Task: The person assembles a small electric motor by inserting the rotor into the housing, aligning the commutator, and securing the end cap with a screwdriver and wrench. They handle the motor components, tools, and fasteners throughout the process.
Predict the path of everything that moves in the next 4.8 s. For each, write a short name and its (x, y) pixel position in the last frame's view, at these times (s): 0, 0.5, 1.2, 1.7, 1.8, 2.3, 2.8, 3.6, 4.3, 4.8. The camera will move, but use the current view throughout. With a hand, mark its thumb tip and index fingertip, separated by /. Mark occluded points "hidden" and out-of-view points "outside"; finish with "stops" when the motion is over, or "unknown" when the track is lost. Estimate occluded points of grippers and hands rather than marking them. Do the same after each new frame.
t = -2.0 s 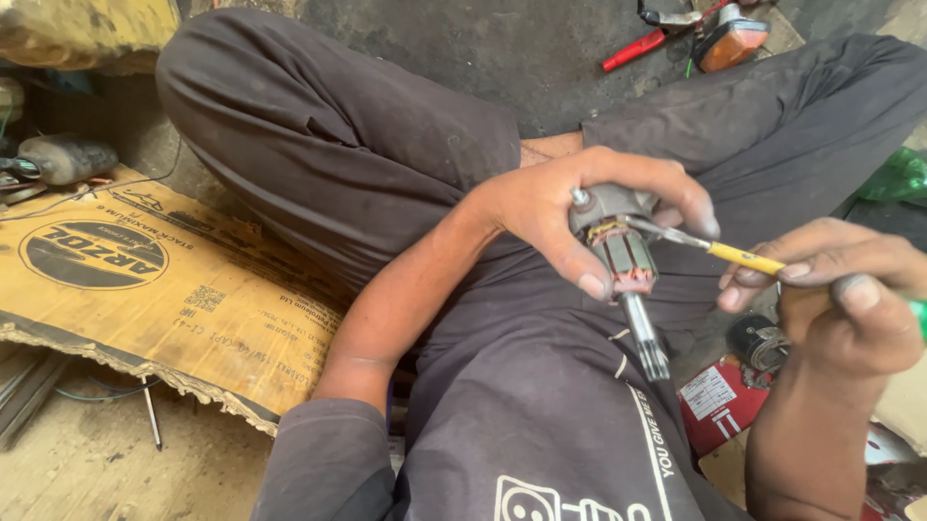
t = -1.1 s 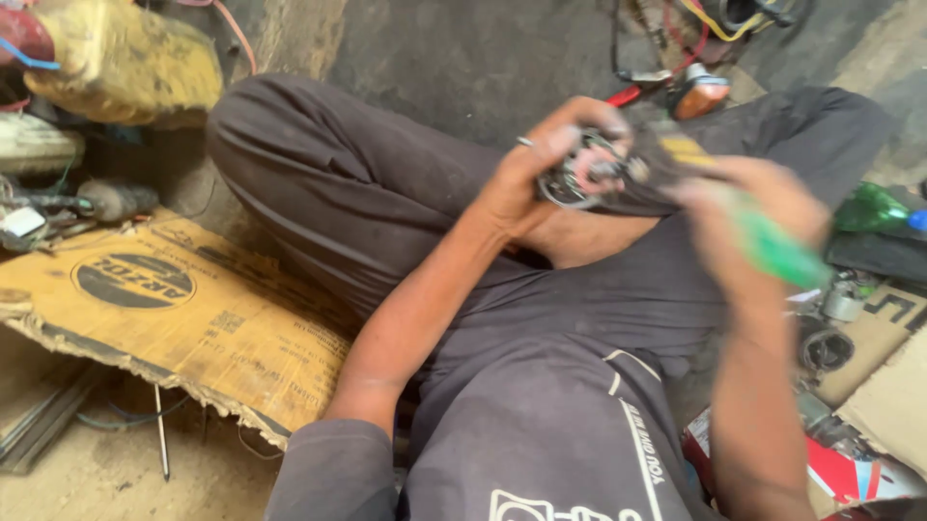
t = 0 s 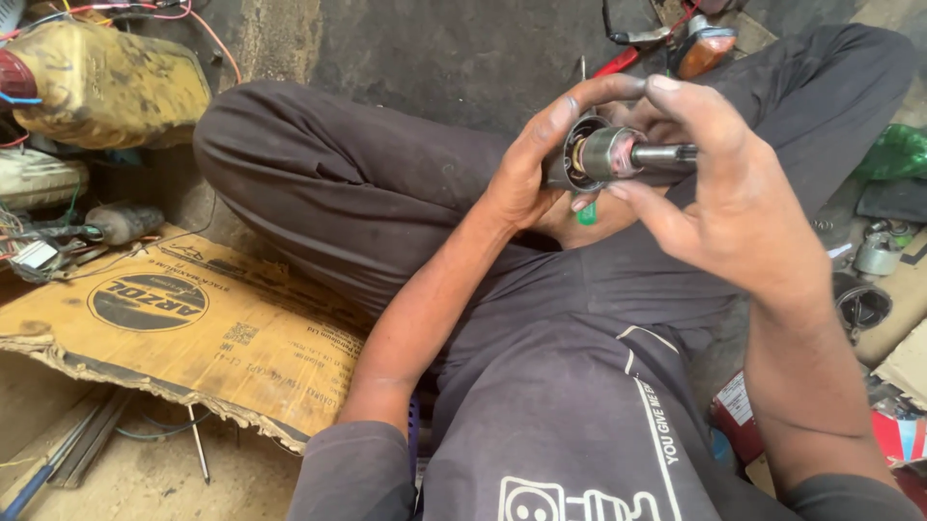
motor rotor with end cap: (603, 153) (596, 132) (562, 90) (633, 87) (701, 33) (642, 47) (643, 201) (686, 208) (669, 172) (642, 90)
grey cylindrical motor housing: hidden hidden hidden outside outside outside (821, 155) (754, 140) (721, 90) outside
small metal washer: hidden hidden hidden hidden outside outside (781, 197) (752, 192) (917, 100) hidden
left hand: (565, 108)/(632, 88) (596, 133)/(611, 85) (563, 70)/(569, 45) (637, 52)/(662, 9) (678, 21)/outside (614, 26)/outside (670, 152)/(689, 162) (689, 194)/(719, 169) (661, 149)/(701, 110) (635, 49)/outside
right hand: (612, 188)/(670, 80) (745, 102)/outside outside outside outside outside (861, 229)/(917, 94) (767, 210)/(786, 165) (857, 126)/(859, 111) (713, 45)/(723, 9)

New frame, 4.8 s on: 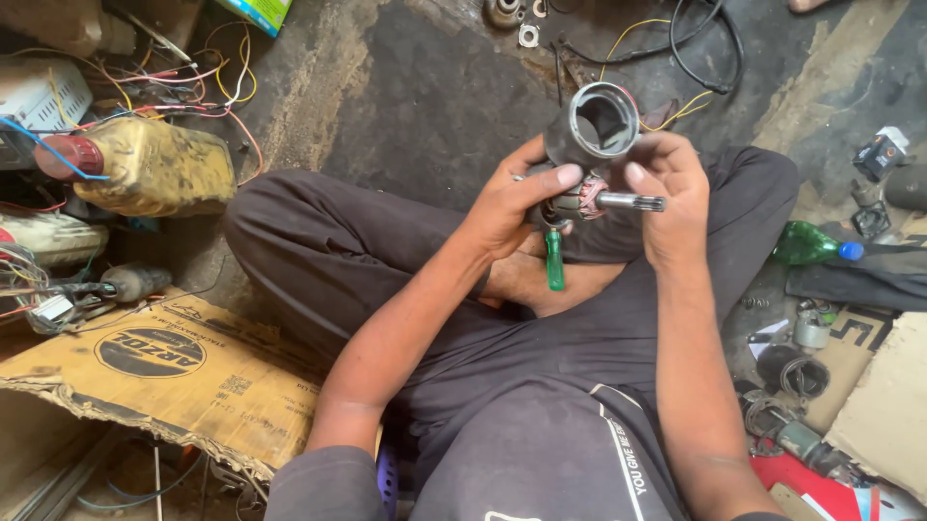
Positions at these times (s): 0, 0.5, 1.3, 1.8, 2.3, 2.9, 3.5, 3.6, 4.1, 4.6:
motor rotor with end cap: (579, 200) (592, 229) (598, 220) (590, 228) (588, 239) (601, 283) (603, 290) (604, 289) (609, 285) (596, 291)
grey cylindrical motor housing: (594, 127) (717, 149) (703, 266) (659, 258) (645, 251) (649, 289) (654, 293) (655, 293) (657, 290) (643, 289)
left hand: (571, 172)/(587, 138) (572, 169)/(628, 182) (616, 244)/(610, 207) (613, 246)/(608, 213) (590, 199)/(601, 213) (602, 245)/(614, 260) (608, 268)/(617, 264) stops
right hand: (629, 170)/(635, 145) (766, 165)/(731, 112) (659, 288)/(689, 227) (618, 278)/(632, 220) (604, 267)/(616, 216) (619, 307)/(623, 264) (627, 314)/(628, 273) (629, 316)/(628, 274) (631, 314)/(627, 272) (618, 312)/(619, 270)

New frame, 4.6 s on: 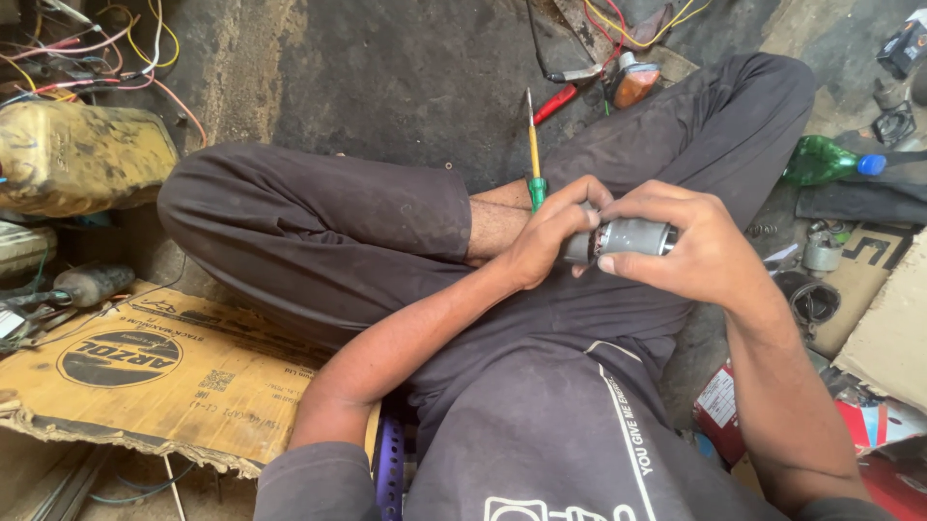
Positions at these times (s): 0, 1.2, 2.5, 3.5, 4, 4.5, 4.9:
motor rotor with end cap: (584, 242) (592, 231) (501, 155) (481, 134) (495, 154) (494, 170) (496, 176)
grey cylindrical motor housing: (634, 237) (646, 243) (559, 82) (507, 50) (517, 59) (533, 78) (532, 85)
left hand: (592, 216)/(608, 213) (614, 232)/(618, 209) (475, 122)/(534, 90) (453, 102)/(506, 63) (468, 122)/(520, 82) (467, 141)/(524, 103) (466, 146)/(524, 110)
right hand: (607, 266)/(606, 218) (621, 274)/(624, 222) (635, 11)/outside (562, 7)/outside (544, 97)/(551, 76) (578, 92)/(585, 53) (540, 128)/(554, 37)

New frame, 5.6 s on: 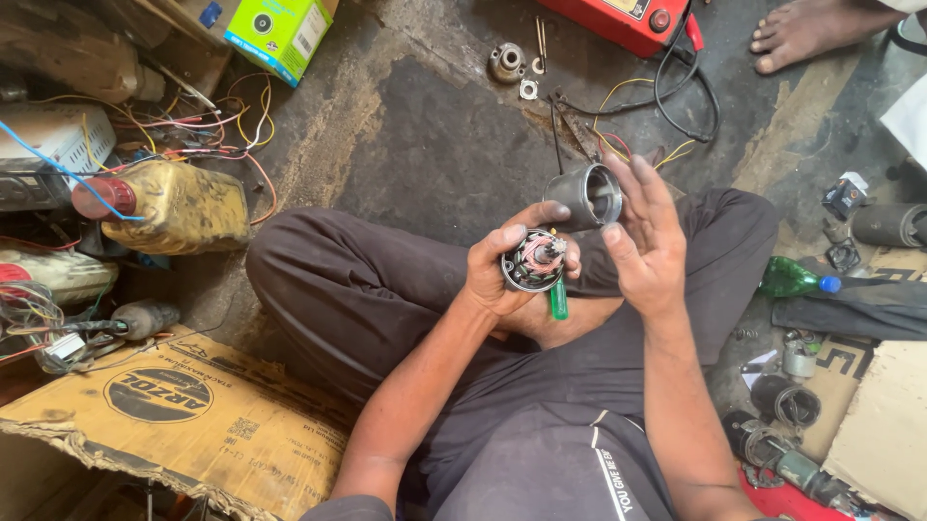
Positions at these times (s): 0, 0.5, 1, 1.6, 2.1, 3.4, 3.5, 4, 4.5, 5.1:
motor rotor with end cap: (536, 259) (554, 281) (570, 269) (563, 266) (565, 266) (584, 301) stops
grey cylindrical motor housing: (584, 198) (593, 197) (705, 225) (695, 239) (699, 258) (648, 312) (647, 319) (640, 328) (638, 319) (637, 311)
left hand: (513, 231)/(565, 214) (536, 254)/(590, 219) (558, 241)/(591, 208) (548, 234)/(585, 201) (555, 241)/(583, 215) (606, 307)/(593, 292) (607, 309)/(596, 294) (600, 297)/(588, 283) (598, 297)/(586, 283) (575, 272)/(607, 246)
right hand: (608, 230)/(650, 156) (588, 225)/(617, 161) (759, 221)/(696, 173) (739, 247)/(671, 207) (734, 278)/(686, 219) (614, 339)/(623, 282) (614, 342)/(623, 285) (608, 346)/(619, 288) (605, 339)/(616, 284) (604, 337)/(613, 279)

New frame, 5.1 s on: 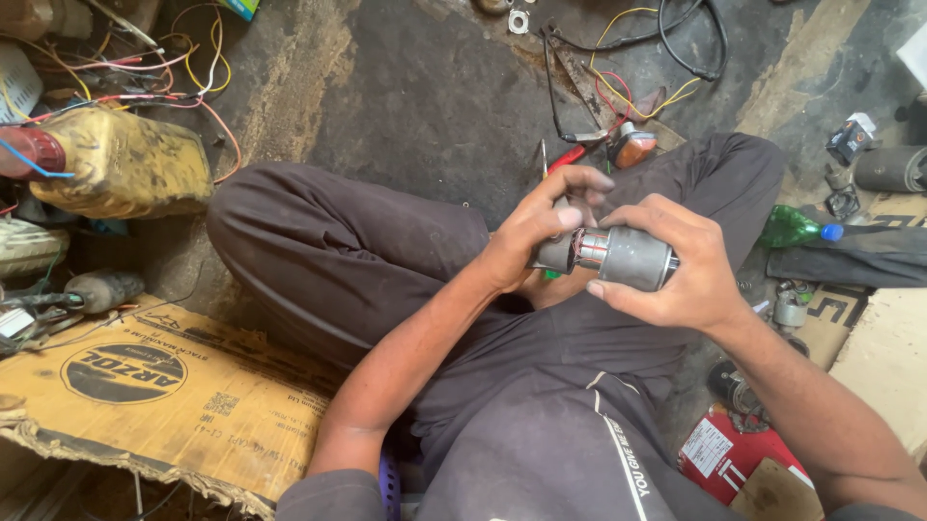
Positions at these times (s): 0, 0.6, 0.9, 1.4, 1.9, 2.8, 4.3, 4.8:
motor rotor with end cap: (574, 249) (567, 246) (563, 248) (561, 248) (565, 260) (571, 270) (589, 189) (542, 150)
green-handled screwdriver with yellow shaft: (545, 174) (545, 174) (545, 174) (545, 174) (545, 174) (545, 174) (545, 174) (567, 212)
grey cylindrical motor housing: (634, 258) (612, 251) (605, 250) (601, 248) (606, 261) (607, 272) (571, 196) (524, 162)
left hand: (568, 218)/(602, 189) (584, 210)/(611, 181) (585, 213)/(611, 183) (582, 209)/(607, 183) (592, 225)/(614, 209) (589, 240)/(614, 219) (541, 189)/(584, 150) (499, 153)/(525, 106)
right hand: (599, 287)/(609, 224) (585, 279)/(592, 214) (581, 280)/(590, 215) (583, 282)/(592, 212) (591, 290)/(602, 234) (587, 297)/(599, 239) (695, 193)/(769, 115) (563, 212)/(568, 190)

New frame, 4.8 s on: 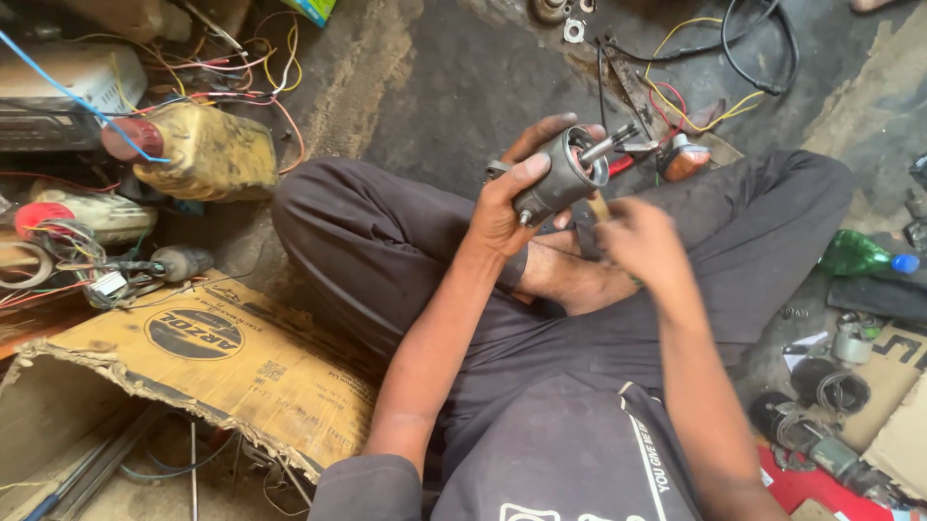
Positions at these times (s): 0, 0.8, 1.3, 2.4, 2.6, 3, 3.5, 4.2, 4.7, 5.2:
motor rotor with end cap: (582, 158) (588, 162) (588, 171) (576, 210) (575, 206) (590, 223) (587, 203) (526, 172) (571, 169) (581, 174)
green-handled screwdriver with yellow shaft: (605, 220) (673, 244) (745, 254) (721, 236) (681, 229) (665, 223) (714, 163) (532, 129) stops
grey cylindrical motor housing: (563, 169) (567, 174) (568, 180) (568, 211) (566, 209) (581, 224) (581, 205) (525, 173) (556, 170) (567, 176)
left hand: (539, 160)/(569, 115) (546, 167)/(569, 128) (516, 153)/(560, 121) (529, 177)/(571, 170) (532, 176)/(569, 170) (551, 189)/(580, 186) (540, 173)/(587, 162) (479, 127)/(521, 132) (533, 125)/(548, 136) (542, 130)/(561, 142)
right hand: (603, 221)/(610, 199) (658, 281)/(687, 221) (655, 288)/(670, 257) (703, 280)/(747, 216) (644, 269)/(656, 219) (677, 273)/(692, 229) (686, 202)/(708, 161) outside outside outside

